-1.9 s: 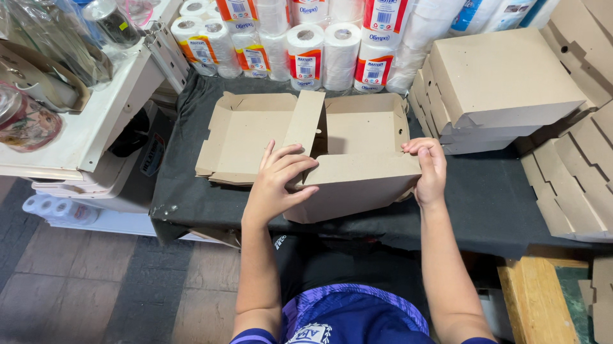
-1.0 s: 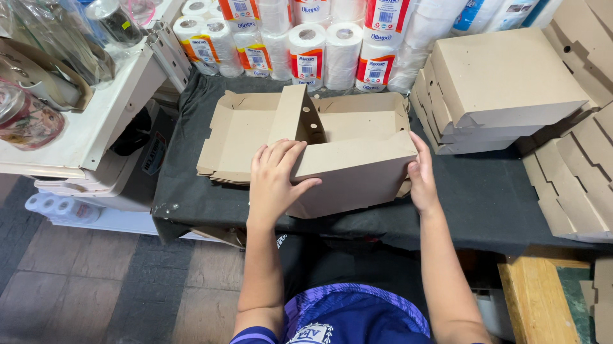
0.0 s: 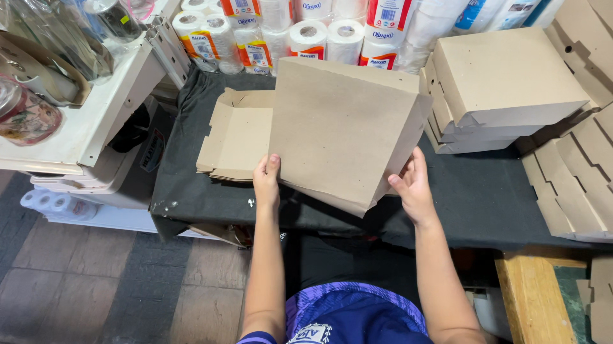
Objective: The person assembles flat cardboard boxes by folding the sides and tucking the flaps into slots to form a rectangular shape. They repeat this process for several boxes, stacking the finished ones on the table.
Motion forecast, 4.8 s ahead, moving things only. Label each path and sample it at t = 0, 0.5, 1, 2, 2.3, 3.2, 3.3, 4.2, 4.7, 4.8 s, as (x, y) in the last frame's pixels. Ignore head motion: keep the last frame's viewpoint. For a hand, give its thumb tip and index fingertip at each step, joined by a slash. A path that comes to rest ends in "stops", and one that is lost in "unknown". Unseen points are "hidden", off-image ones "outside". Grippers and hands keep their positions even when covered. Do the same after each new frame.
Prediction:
brown cardboard pizza box: (345, 134) (361, 150) (349, 151) (349, 163) (347, 166) (351, 169) (350, 167) (359, 167) (358, 184) (356, 190)
left hand: (278, 154)/(279, 149) (324, 174)/(322, 168) (295, 151)/(279, 129) (316, 160)/(290, 96) (312, 175)/(304, 134) (306, 178)/(300, 134) (309, 180)/(304, 136) (326, 189)/(330, 128) (335, 183)/(340, 126) (336, 191)/(344, 126)
right hand: (391, 175)/(410, 140) (387, 180)/(420, 132) (372, 180)/(396, 130) (346, 190)/(350, 142) (344, 192)/(350, 145) (372, 178)/(378, 143) (398, 162)/(408, 144) (399, 174)/(424, 145) (389, 210)/(395, 164) (389, 216)/(391, 171)

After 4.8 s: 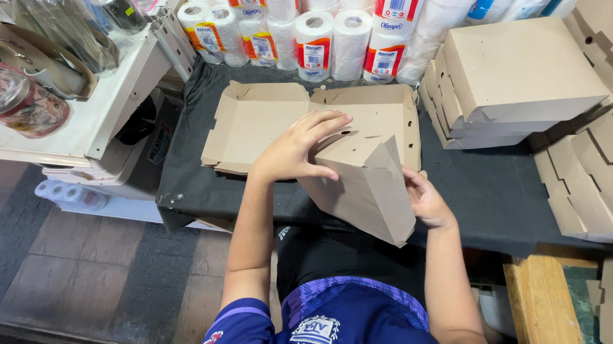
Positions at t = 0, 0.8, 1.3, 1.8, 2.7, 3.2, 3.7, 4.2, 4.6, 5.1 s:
brown cardboard pizza box: (362, 183) (366, 171) (383, 164) (391, 160) (388, 162) (381, 169) (369, 129) (425, 93) (495, 78) (532, 53)
left hand: (341, 183)/(351, 117) (350, 178)/(346, 121) (339, 167)/(324, 125) (350, 172)/(334, 129) (349, 176)/(343, 128) (340, 181)/(339, 140) (324, 161)/(302, 128) (361, 135)/(341, 110) (416, 131)/(405, 103) (474, 94)/(447, 77)
right hand: (395, 210)/(398, 164) (399, 189)/(424, 141) (423, 180)/(450, 140) (412, 185)/(451, 139) (407, 190)/(445, 142) (406, 191)/(433, 152) (433, 171)/(463, 146) (471, 168)/(475, 160) (523, 173)/(530, 156) (518, 182)/(529, 166)

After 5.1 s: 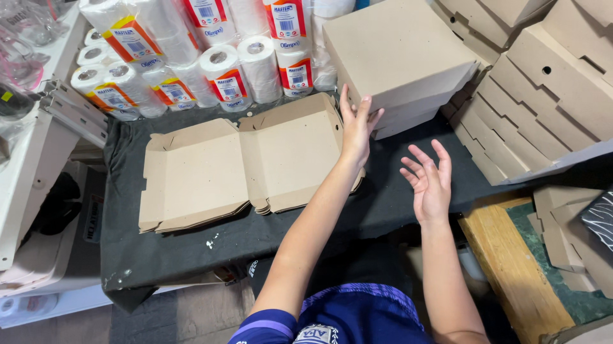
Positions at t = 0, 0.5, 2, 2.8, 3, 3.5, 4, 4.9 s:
brown cardboard pizza box: (251, 164) (251, 164) (252, 159) (244, 160) (244, 162) (243, 164) (242, 157) (212, 142)
left hand: (367, 95)/(344, 84) (379, 101)/(368, 76) (329, 165)/(334, 160) (325, 174)/(325, 167) (322, 176)/(324, 168) (310, 180)/(317, 165) (304, 171)/(279, 152) (265, 183)/(233, 145)
right hand: (429, 160)/(435, 142) (413, 167)/(417, 147) (348, 188)/(356, 167) (325, 172)/(333, 169) (324, 173)/(332, 169) (320, 176)/(328, 168) (317, 179)/(312, 166) (329, 174)/(327, 156)

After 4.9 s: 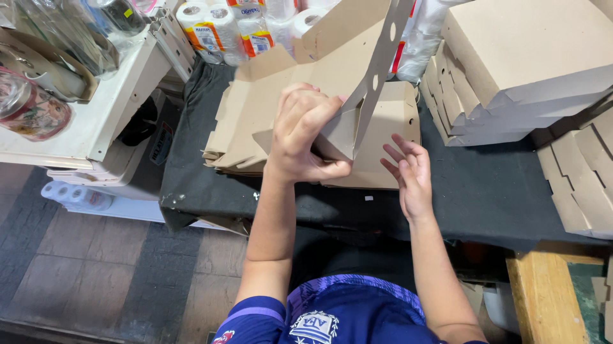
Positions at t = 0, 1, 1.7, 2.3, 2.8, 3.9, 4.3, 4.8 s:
brown cardboard pizza box: (311, 96) (325, 146) (323, 147) (324, 147) (335, 144) (356, 143) stops
left hand: (354, 148)/(342, 101) (312, 200)/(314, 162) (312, 198)/(314, 160) (315, 195)/(317, 159) (327, 183)/(310, 134) (352, 172)/(340, 150) (357, 178)/(351, 155) (361, 174)/(353, 151)
right hand: (402, 162)/(404, 145) (420, 151)/(431, 130) (423, 150)/(398, 162) (419, 150)/(401, 161) (457, 151)/(443, 155) (497, 186)/(497, 146) (486, 180)/(489, 148) (480, 182)/(488, 150)

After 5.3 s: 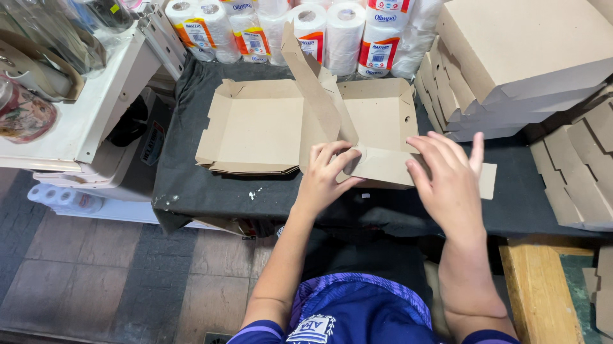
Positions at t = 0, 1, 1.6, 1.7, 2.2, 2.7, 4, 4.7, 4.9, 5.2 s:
brown cardboard pizza box: (359, 145) (361, 147) (362, 146) (361, 146) (360, 143) (350, 110) (308, 90) (337, 107) (341, 113) (346, 127)
left hand: (363, 177)/(358, 153) (369, 180)/(370, 159) (356, 181)/(366, 158) (360, 181)/(363, 156) (370, 180)/(364, 146) (316, 155)/(293, 130) (261, 149)/(253, 130) (289, 157)/(291, 143) (292, 159)/(287, 145) (300, 160)/(265, 139)
right hand: (407, 160)/(409, 139) (376, 165)/(371, 146) (410, 187)/(396, 148) (410, 186)/(396, 149) (406, 179)/(393, 144) (446, 150)/(461, 139) (421, 144)/(420, 113) (367, 158)/(388, 131) (366, 159)/(385, 135) (358, 163)/(369, 140)

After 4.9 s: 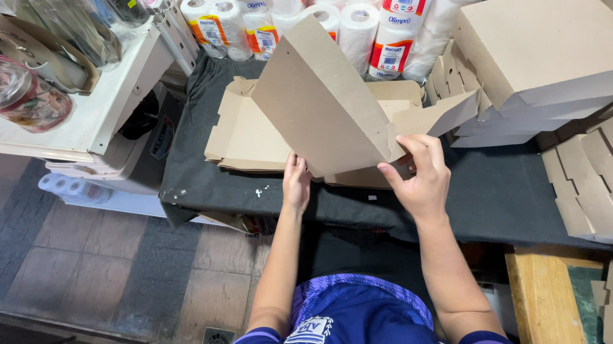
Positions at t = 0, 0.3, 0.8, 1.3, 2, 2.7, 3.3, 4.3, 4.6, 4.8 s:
brown cardboard pizza box: (354, 115) (359, 129) (362, 141) (357, 145) (352, 146) (348, 145) (350, 154) (380, 158) stops
left hand: (302, 159)/(298, 145) (310, 160)/(277, 138) (323, 165)/(308, 141) (338, 173)/(326, 147) (335, 173)/(323, 147) (328, 171)/(314, 145) (299, 155)/(293, 144) (369, 188)/(363, 145) stops
right hand: (380, 162)/(400, 139) (371, 165)/(384, 143) (369, 177)/(375, 147) (357, 184)/(364, 158) (355, 186)/(363, 153) (354, 183)/(363, 156) (463, 129)/(460, 115) (444, 153)/(450, 147) (449, 155)/(454, 150) (447, 156)/(441, 154)

